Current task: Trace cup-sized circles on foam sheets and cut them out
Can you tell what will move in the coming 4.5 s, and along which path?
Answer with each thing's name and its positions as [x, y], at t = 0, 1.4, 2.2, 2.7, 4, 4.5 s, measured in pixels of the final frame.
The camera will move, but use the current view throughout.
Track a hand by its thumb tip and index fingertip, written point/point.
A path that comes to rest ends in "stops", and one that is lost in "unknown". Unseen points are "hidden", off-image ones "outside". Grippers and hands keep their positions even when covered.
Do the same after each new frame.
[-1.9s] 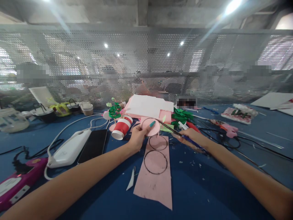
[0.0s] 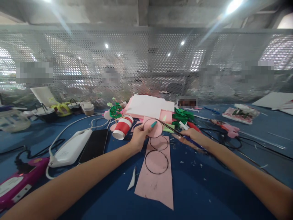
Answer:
left hand: [154, 127]/[153, 127] [159, 133]/[157, 132] [158, 130]/[156, 129] [156, 129]/[155, 125] [157, 128]/[156, 128] [157, 130]/[156, 129]

